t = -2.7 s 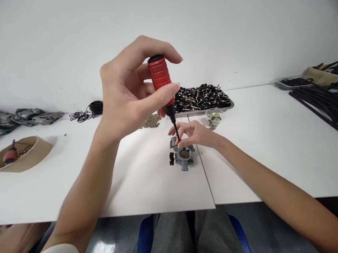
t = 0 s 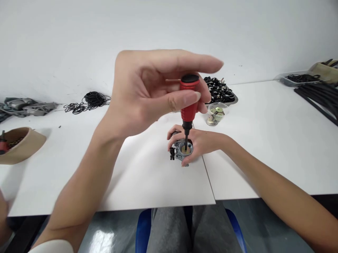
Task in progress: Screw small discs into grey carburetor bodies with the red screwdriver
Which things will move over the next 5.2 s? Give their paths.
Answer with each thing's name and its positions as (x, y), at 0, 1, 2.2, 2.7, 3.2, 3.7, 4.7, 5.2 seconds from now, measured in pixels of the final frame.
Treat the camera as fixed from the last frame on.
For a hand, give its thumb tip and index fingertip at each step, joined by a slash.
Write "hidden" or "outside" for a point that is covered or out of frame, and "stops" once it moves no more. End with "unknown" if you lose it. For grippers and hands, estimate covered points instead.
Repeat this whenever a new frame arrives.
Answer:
red screwdriver: (188, 111) (192, 111) (194, 121) (192, 125) (198, 129) (197, 129) (196, 129) (204, 121)
right hand: (184, 167)/(170, 152) (184, 167)/(171, 152) (186, 148)/(169, 140) (187, 149)/(171, 141) stops

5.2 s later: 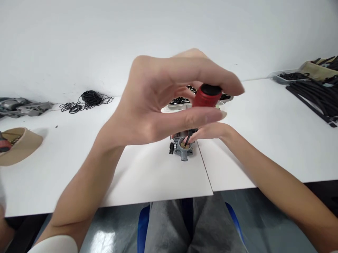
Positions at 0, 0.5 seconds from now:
red screwdriver: (200, 113) (206, 109)
left hand: (215, 110)/(235, 92) (212, 101)/(258, 66)

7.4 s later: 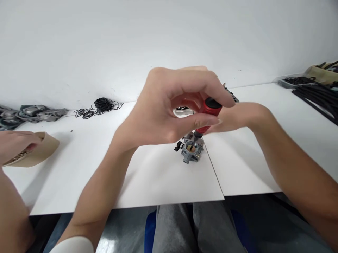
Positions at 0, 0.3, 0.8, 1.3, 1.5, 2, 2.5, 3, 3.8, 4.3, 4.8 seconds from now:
red screwdriver: (204, 122) (205, 120) (196, 121) (191, 114) (202, 117) (212, 120) (198, 124) (139, 127) (141, 133) stops
grey carburetor body: (190, 149) (185, 150) (182, 148) (184, 147) (184, 150) (183, 147) (185, 151) (184, 150) (170, 149) (196, 139) hidden
left hand: (219, 122)/(241, 114) (230, 126)/(234, 115) (203, 62)/(205, 92) (217, 79)/(217, 87) (245, 85)/(235, 95) (229, 114)/(210, 120) (216, 90)/(200, 98) (124, 112)/(119, 117) (131, 118)/(128, 121) stops

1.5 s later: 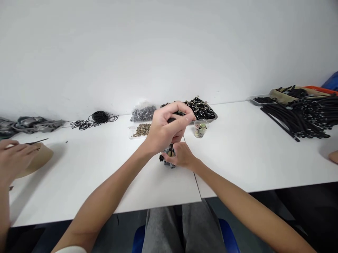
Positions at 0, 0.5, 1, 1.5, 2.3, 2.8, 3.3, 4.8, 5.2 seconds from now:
red screwdriver: (172, 134) (177, 136) (173, 138) (133, 139) (135, 144) stops
grey carburetor body: (168, 157) (168, 155) (169, 159) (168, 158) (157, 157) (171, 149) hidden (277, 127) (277, 127)
left hand: (194, 116)/(191, 120) (184, 133)/(179, 136) (181, 117)/(175, 119) (120, 126)/(116, 130) (127, 130)/(124, 133) stops
right hand: (162, 153)/(167, 144) (163, 151)/(167, 143) (163, 152)/(166, 145) (163, 152)/(166, 146) (160, 158)/(163, 151) (178, 147)/(181, 141) unknown

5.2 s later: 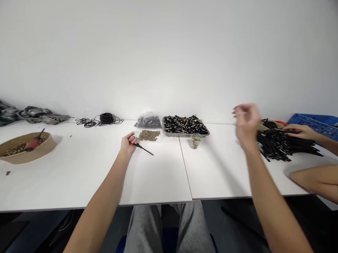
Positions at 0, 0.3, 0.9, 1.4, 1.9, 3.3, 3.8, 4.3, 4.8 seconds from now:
clear plastic cup of brass discs: (195, 141) (195, 141) (195, 139) (192, 139) (196, 139) (192, 138) (190, 140) (200, 136) (210, 136)
right hand: (229, 111)/(226, 111) (194, 131)/(194, 131) (188, 138)/(198, 129) (189, 136)/(191, 132) (194, 133)/(195, 130) (184, 140)/(190, 132) (183, 141)/(190, 132) (192, 134)/(199, 130) (202, 133)/(209, 131)

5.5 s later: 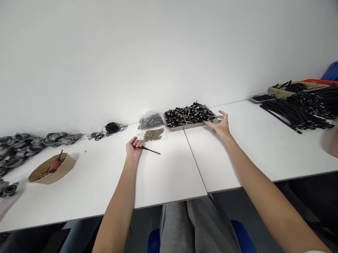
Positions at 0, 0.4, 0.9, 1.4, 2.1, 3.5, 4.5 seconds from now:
red screwdriver: (144, 148) (144, 148) (149, 143) (175, 127) (189, 131) stops
left hand: (137, 137)/(135, 139) (137, 137)/(135, 139) (140, 133)/(141, 133) (168, 122)/(171, 119) (165, 136)/(165, 138) stops

